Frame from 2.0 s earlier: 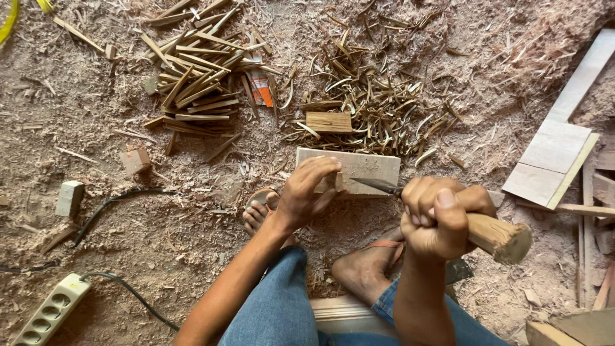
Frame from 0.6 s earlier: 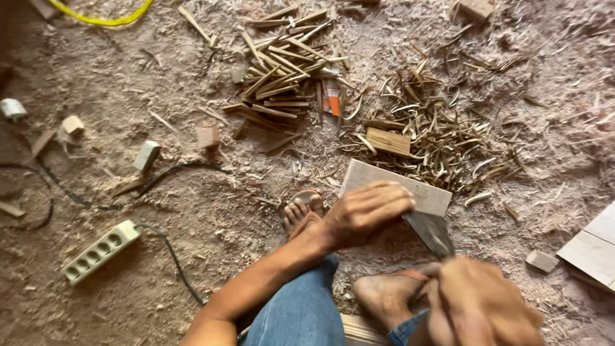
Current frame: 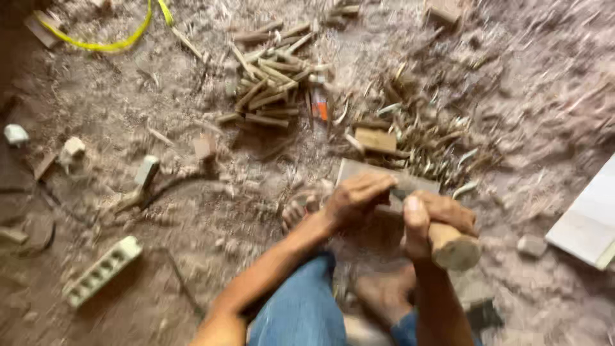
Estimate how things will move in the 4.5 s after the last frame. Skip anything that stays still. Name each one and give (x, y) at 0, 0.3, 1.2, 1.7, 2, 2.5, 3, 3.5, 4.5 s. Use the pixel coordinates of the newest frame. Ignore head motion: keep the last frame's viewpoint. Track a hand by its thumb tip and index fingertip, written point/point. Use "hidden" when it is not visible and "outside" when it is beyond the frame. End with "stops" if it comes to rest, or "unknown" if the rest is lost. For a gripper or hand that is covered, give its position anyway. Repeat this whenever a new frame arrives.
wooden-handled carving knife: (434, 229) (426, 224) (490, 210) (504, 241) (492, 236) (482, 236) (457, 245) (447, 218) (477, 222)
small wooden piece: hidden hidden hidden (387, 196) (388, 190) (391, 195) hidden hidden (374, 178)
left hand: (393, 211)/(400, 189) (381, 202)/(388, 180) (356, 177)/(360, 159) (386, 196)/(384, 186) (387, 197)/(388, 175) (392, 202)/(398, 186) (391, 194)/(397, 184) (387, 195)/(396, 175) (376, 189)/(381, 165)
right hand: (420, 224)/(418, 231) (414, 202)/(413, 208) (486, 186)/(485, 204) (495, 220)/(496, 241) (478, 215)/(480, 233) (459, 205)/(464, 225) (435, 201)/(442, 218) (430, 191)/(437, 203) (464, 201)/(466, 218)

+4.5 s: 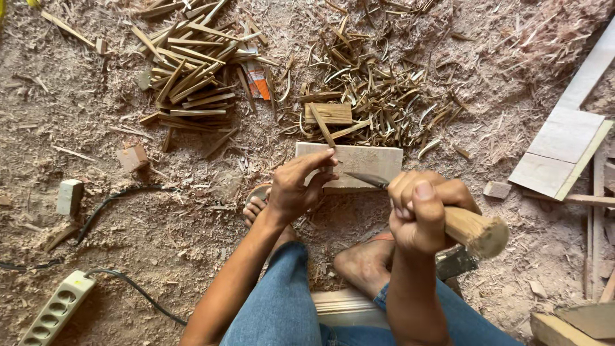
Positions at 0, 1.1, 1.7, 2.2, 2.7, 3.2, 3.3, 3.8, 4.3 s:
wooden-handled carving knife: (437, 211) (468, 208) (443, 220) (424, 227) (431, 253) (403, 186) (386, 181) (438, 186) (445, 191)
small wooden piece: (330, 165) (333, 174) (340, 175) hidden hidden hidden hidden (332, 154) (296, 143)
left hand: (334, 175)/(333, 151) (328, 178)/(333, 166) (343, 186)/(344, 160) (346, 184)/(350, 168) (342, 183)/(351, 172) (348, 174)/(354, 152) (348, 171)/(353, 152) (342, 158)/(348, 139) (283, 133)/(292, 127)
right hand: (422, 190)/(426, 208) (459, 181)/(462, 203) (425, 202)/(429, 218) (401, 202)/(404, 217) (372, 203)/(392, 219) (382, 163)/(390, 172) (372, 157)/(379, 165) (425, 168)/(422, 182) (439, 168)/(440, 187)

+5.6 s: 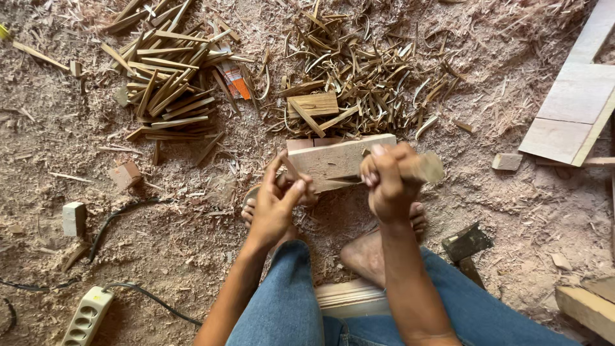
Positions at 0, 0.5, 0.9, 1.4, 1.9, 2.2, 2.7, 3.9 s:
wooden-handled carving knife: (394, 171) (420, 192) (390, 235) (381, 246) (380, 184) (365, 190) (385, 255) (368, 179)
small wooden piece: (293, 170) (314, 178) (322, 187) (325, 180) (321, 190) (324, 195) (324, 186) (324, 187)
left hand: (299, 185)/(285, 155) (315, 187)/(308, 177) (324, 206)/(318, 198) (327, 201)/(324, 201) (329, 202)/(322, 204) (329, 205)/(318, 211) (328, 207)/(328, 203) (328, 205)/(326, 205)
right hand: (376, 152)/(382, 171) (410, 170)/(413, 186) (376, 220)/(383, 240) (373, 231)/(376, 240) (378, 168)/(374, 179) (361, 174)/(363, 186) (357, 242)/(368, 249) (361, 177)/(360, 188)

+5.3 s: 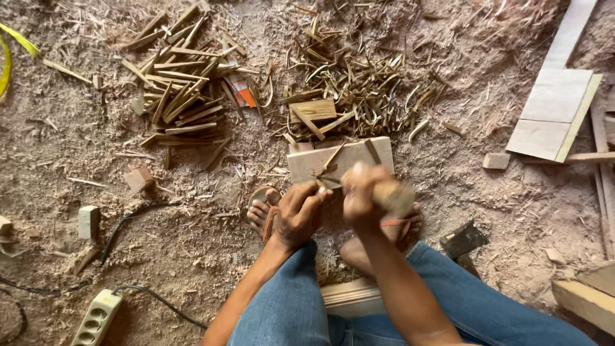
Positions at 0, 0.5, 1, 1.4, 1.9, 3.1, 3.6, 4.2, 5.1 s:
wooden-handled carving knife: (373, 190) (372, 172) (358, 211) (363, 208) (363, 227) (357, 205) (356, 196) (364, 183) (388, 235)
small wooden piece: (320, 186) (320, 184) (324, 185) (325, 190) (316, 187) (336, 154) stops
thin wooden stick: (307, 122) (307, 122) (307, 122) (307, 122) (307, 122) (308, 126) (306, 173) (314, 178) (315, 182)
left hand: (327, 198)/(320, 195) (328, 200)/(324, 195) (327, 202)/(325, 195) (326, 202)/(323, 196) (325, 196)/(320, 191) (309, 108)/(297, 122) (302, 172)/(286, 158) (315, 198)/(309, 192) (324, 199)/(324, 196)
right hand: (364, 176)/(354, 182) (362, 153)/(354, 160) (356, 186)/(351, 193) (357, 190)/(353, 199) (347, 201)/(349, 208) (338, 185)/(345, 198) (338, 178)/(343, 191) (348, 165)/(353, 179) (360, 227)/(367, 229)

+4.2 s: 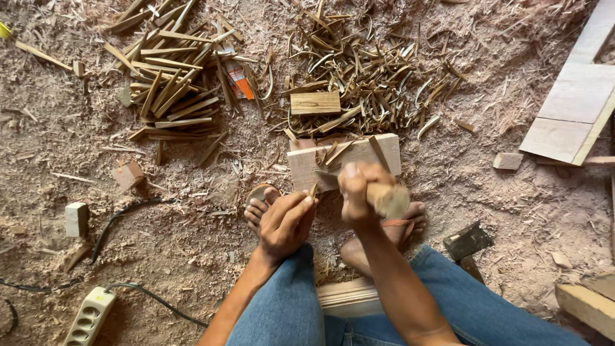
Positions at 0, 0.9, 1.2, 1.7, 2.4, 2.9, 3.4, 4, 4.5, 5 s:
wooden-handled carving knife: (367, 190) (393, 259) (386, 259) (371, 191) (362, 223) (365, 190) (366, 255) (377, 247) (353, 215) (371, 241)
left hand: (315, 204)/(308, 198) (323, 205)/(323, 203) (323, 208)/(327, 200) (318, 205)/(320, 202) (325, 210)/(322, 207) (324, 212)/(310, 218) (322, 210)/(315, 217) (319, 201)/(314, 205) (322, 207)/(320, 202) (320, 202)/(317, 200)
right hand: (351, 171)/(356, 185) (363, 248)/(371, 251) (372, 244)/(375, 247) (335, 191)/(339, 192) (346, 215)/(351, 217) (355, 182)/(361, 181) (340, 225)/(346, 220) (356, 225)/(356, 222) (341, 207)/(343, 209) (340, 234)/(351, 237)

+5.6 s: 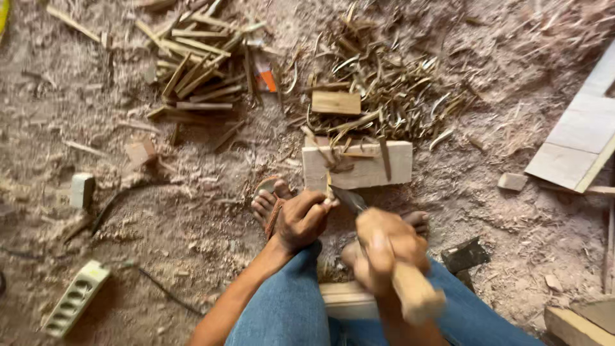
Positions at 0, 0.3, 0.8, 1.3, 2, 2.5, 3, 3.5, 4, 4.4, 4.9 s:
wooden-handled carving knife: (394, 259) (390, 263) (363, 216) (365, 235) (363, 243) (369, 242) (372, 214) (421, 187) (411, 227) (396, 233) (387, 243)
small wooden piece: (357, 155) (357, 155) (357, 155) (357, 155) (357, 155) (370, 146) (302, 141) (303, 164) (324, 176) stops
thin wooden stick: (330, 186) (327, 189) (307, 172) (213, 120) hidden hidden hidden hidden hidden hidden hidden
left hand: (332, 200)/(325, 204) (330, 199)/(323, 204) (291, 165)/(283, 164) (275, 121)/(274, 116) (325, 131)/(323, 133) (353, 152)/(355, 142) (305, 163)/(296, 119) (313, 185)/(287, 136) (319, 195)/(320, 187) (322, 198)/(323, 192) (324, 199)/(330, 192)
right hand: (372, 224)/(380, 232) (358, 225)/(364, 232) (351, 198)/(355, 209) (352, 222)/(355, 230) (341, 219)/(350, 231) (347, 219)/(354, 229) (355, 188)/(360, 203) (414, 164)/(414, 184) (398, 206)/(403, 223) (385, 214)/(388, 221) (358, 233)/(368, 238)

